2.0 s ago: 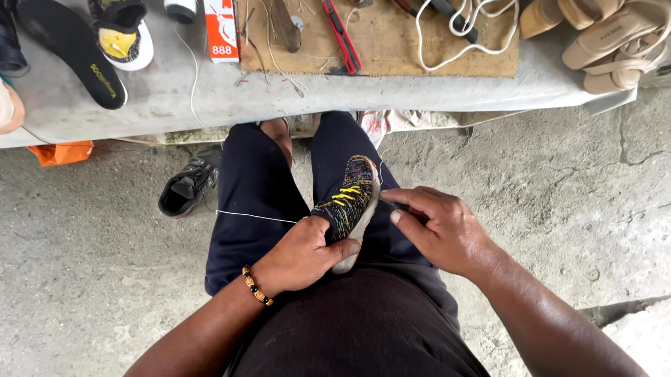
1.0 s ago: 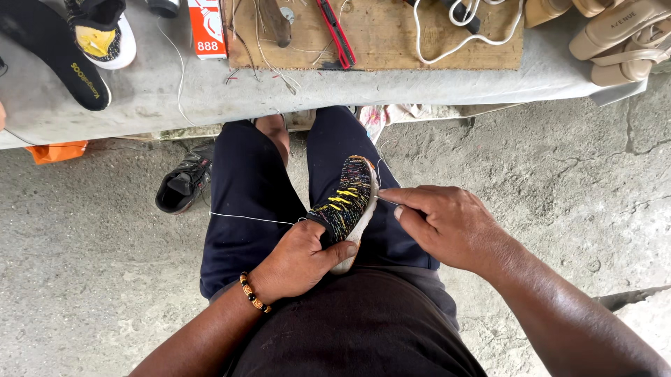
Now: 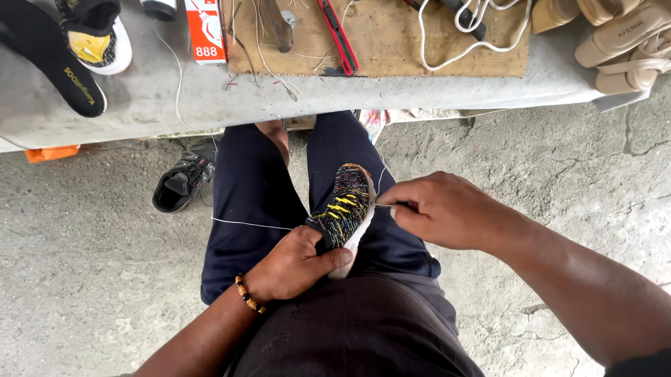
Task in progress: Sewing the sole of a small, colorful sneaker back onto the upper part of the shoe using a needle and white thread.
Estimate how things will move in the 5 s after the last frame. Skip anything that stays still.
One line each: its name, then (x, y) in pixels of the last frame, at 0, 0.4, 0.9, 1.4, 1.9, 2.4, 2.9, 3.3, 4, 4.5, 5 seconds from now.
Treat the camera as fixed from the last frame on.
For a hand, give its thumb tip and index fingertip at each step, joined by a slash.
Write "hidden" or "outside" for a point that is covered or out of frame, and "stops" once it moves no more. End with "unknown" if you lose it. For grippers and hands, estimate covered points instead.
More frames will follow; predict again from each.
small multicolored knit sneaker with yellow laces: (346, 214) (352, 223) (360, 229) (357, 228) (357, 227) (353, 230) (351, 227) (343, 209) (343, 196) (341, 195) (339, 202)
stitching awl with dark handle: (390, 206) (414, 214) (415, 220) (411, 219) (397, 218) (383, 212) (388, 206) (392, 201) (401, 194) (397, 193) (389, 209)
white sewing thread: (255, 224) (232, 220) (265, 182) (263, 180) (259, 179) (261, 179) (262, 176) (243, 178) (261, 213) (283, 237) (249, 221)
left hand: (356, 241)/(351, 252) (311, 235)/(317, 226) (356, 207)/(380, 189) (363, 220)/(372, 197) (364, 223)/(374, 201) (362, 218)/(372, 201) (359, 207)/(373, 202) (312, 223)/(322, 166) (241, 218)/(235, 192) (237, 268)/(244, 263) (319, 235)/(329, 231)
right hand: (398, 211)/(387, 210) (411, 218)/(395, 207) (414, 226)/(393, 212) (420, 221)/(390, 212) (400, 217)/(412, 226) (384, 216)/(382, 221) (374, 222)/(384, 225) (382, 208)/(382, 200) (393, 202)/(389, 188) (390, 202)/(387, 185) (380, 213)/(380, 202)

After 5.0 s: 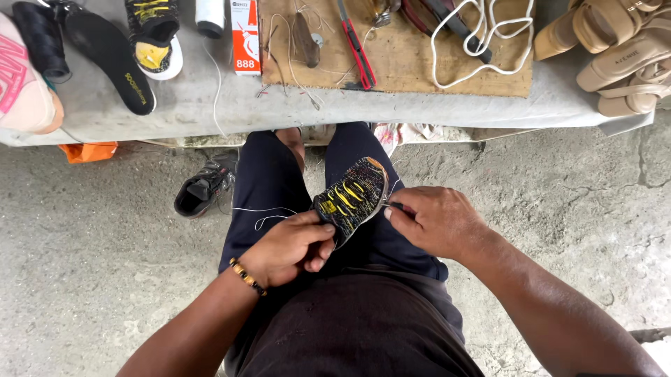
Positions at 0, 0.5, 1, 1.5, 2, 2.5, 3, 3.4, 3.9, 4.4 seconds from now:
small multicolored knit sneaker with yellow laces: (351, 201) (355, 204) (354, 206) (350, 191) (349, 190) (340, 189) stops
stitching awl with dark handle: (398, 207) (398, 202) (395, 204) (391, 193) (392, 187) (393, 181) (403, 182) (405, 182) (471, 199) (399, 179)
white sewing thread: (267, 214) (272, 211) (272, 210) (274, 208) (276, 207) (289, 218) (382, 177) (381, 181) (392, 173) (379, 179)
left hand: (331, 231)/(341, 229) (345, 241)/(343, 242) (341, 244)/(336, 249) (327, 214)/(339, 210) (330, 221)/(348, 214) (259, 229)/(282, 199) (318, 228)/(303, 185) (334, 232)/(321, 183) (335, 229)/(320, 184) (336, 231)/(316, 184)
right hand: (390, 210)/(391, 202) (386, 209)/(412, 210) (384, 210)/(407, 211) (380, 198)/(401, 193) (417, 176)/(413, 183) (359, 188)/(386, 176) (393, 186)/(398, 174) (397, 182)/(391, 171) (482, 186)/(453, 177) (390, 175)/(389, 171)

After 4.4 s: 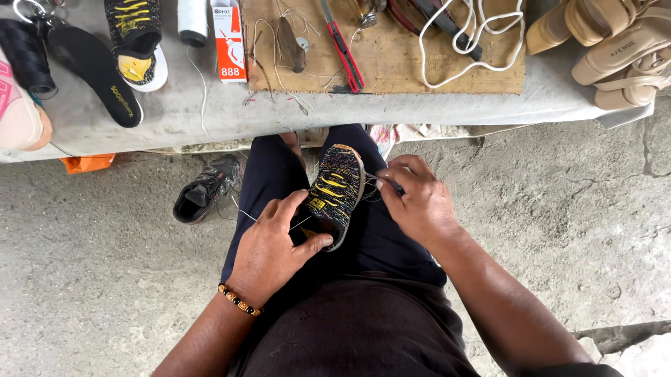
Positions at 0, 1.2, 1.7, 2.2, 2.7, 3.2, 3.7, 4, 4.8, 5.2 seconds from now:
small multicolored knit sneaker with yellow laces: (334, 195) (330, 198) (334, 192) (317, 216) (313, 225) (321, 235) (316, 240) (318, 237) stops
stitching awl with dark handle: (390, 184) (374, 192) (448, 183) (386, 115) hidden hidden hidden hidden hidden hidden
white sewing thread: (370, 185) (277, 226) (377, 174) (354, 170) (349, 170) (349, 170) (349, 170) (353, 171) stops
red utility knife: (344, 52) (344, 52) (344, 52) (344, 52) (351, 47) (398, 145) (377, 178) (375, 184) (356, 206) (357, 203)
left hand: (328, 240)/(306, 193) (250, 240)/(226, 272) (344, 245)/(325, 231) (325, 243)/(297, 253) (317, 174)/(318, 172) (346, 201)/(341, 169) (332, 212)/(319, 157) (336, 187)/(331, 178) (337, 167)/(334, 172) (338, 164)/(333, 174)
right hand: (381, 181)/(380, 177) (350, 194)/(380, 198) (421, 174)/(432, 166) (370, 108)/(368, 105) (357, 67)/(365, 62) (406, 155)/(399, 143) (384, 196)/(376, 180) (374, 200)/(369, 182) (369, 215)/(359, 195) (369, 213)/(361, 194)

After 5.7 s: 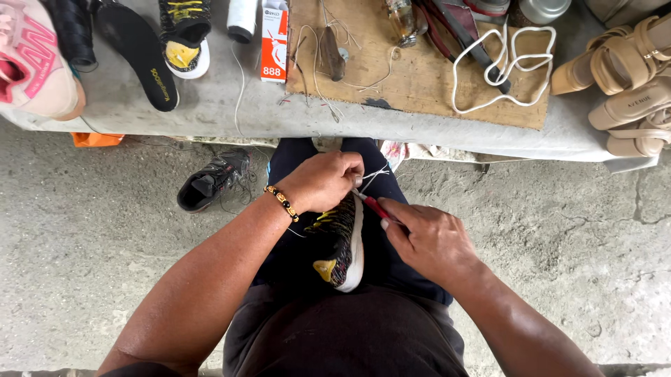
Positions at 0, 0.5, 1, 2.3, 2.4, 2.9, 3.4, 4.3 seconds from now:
small multicolored knit sneaker with yellow laces: (339, 239) (337, 237) (338, 233) (335, 227) (337, 230) (362, 252) (354, 283) (340, 253)
stitching awl with dark handle: hidden hidden (442, 201) (385, 108) (401, 161) hidden hidden hidden
white sewing thread: (374, 175) (374, 173) (254, 310) stops
red utility knife: (377, 208) (378, 208) (413, 185) (387, 60) stops
left hand: (362, 177)/(353, 183) (358, 178)/(355, 184) (320, 113)/(322, 110) (345, 264)/(324, 261) (347, 266)/(322, 268) (341, 294)/(332, 277) (324, 265)/(340, 306) (328, 287)/(344, 268)
right hand: (384, 220)/(379, 202) (387, 220)/(381, 203) (422, 202)/(411, 182) (393, 117)/(390, 108) (381, 160)/(379, 153) (414, 225)/(385, 199) (387, 303)/(360, 250) (411, 248)/(371, 216)

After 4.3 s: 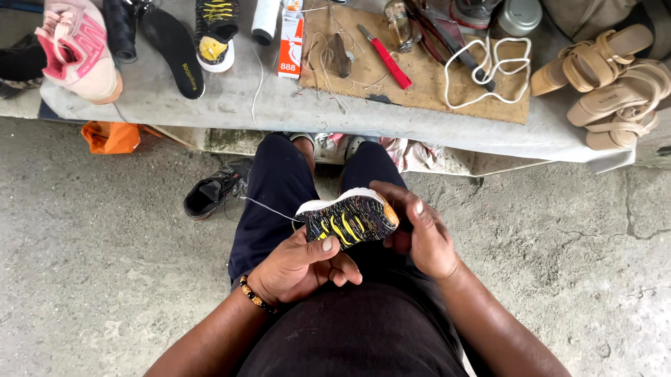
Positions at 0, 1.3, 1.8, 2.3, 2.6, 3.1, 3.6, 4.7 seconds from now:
small multicolored knit sneaker with yellow laces: (347, 219) (329, 223) (333, 236) (352, 209) (367, 218) (355, 216) (379, 227) (359, 240)
stitching awl with dark handle: hidden hidden (436, 219) hidden hidden hidden hidden (522, 225)
white sewing thread: (269, 208) (269, 208) (269, 208) (269, 208) (293, 198) (275, 199) (295, 196) (421, 204)
left hand: (337, 247)/(351, 232) (365, 269)/(368, 241) (323, 238)/(352, 229) (370, 246)/(379, 231) (333, 240)/(338, 226) (338, 240)/(325, 232) (367, 239)/(353, 231) (342, 224)/(375, 212)
right hand: (413, 198)/(375, 183) (413, 224)/(394, 186) (415, 230)/(396, 188) (406, 207)/(403, 197) (402, 194)/(416, 214) (392, 179)/(398, 201) (392, 173)/(404, 200) (512, 186)/(505, 180)

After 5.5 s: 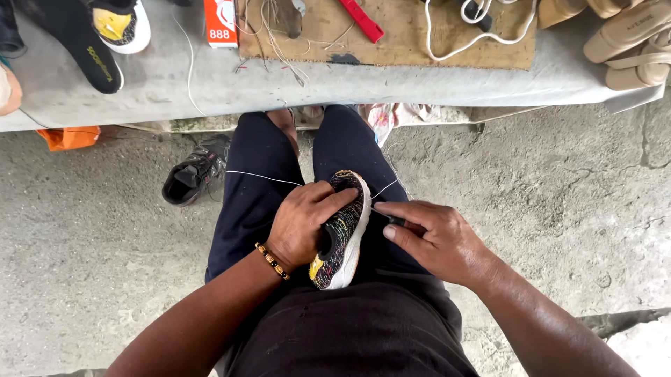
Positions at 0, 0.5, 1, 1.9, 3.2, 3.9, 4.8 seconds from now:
small multicolored knit sneaker with yellow laces: (342, 230) (342, 228) (340, 228) (343, 225) (349, 190) (346, 189) (341, 190)
stitching awl with dark handle: (396, 220) (392, 215) (387, 214) (375, 209) (400, 181) (393, 199) (388, 177)
white sewing thread: (264, 177) (266, 170) (260, 168) (267, 154) (233, 174) (236, 217) (251, 214)
left hand: (338, 206)/(359, 191) (343, 205)/(361, 191) (342, 205)/(360, 190) (347, 202)/(365, 194) (305, 210)/(311, 188) (309, 221)/(318, 218) (330, 226)/(323, 238)
right hand: (385, 228)/(373, 203) (391, 216)/(373, 201) (393, 217)/(374, 203) (381, 213)/(378, 220) (389, 189)/(385, 178) (379, 204)/(380, 195) (378, 191)/(390, 198)

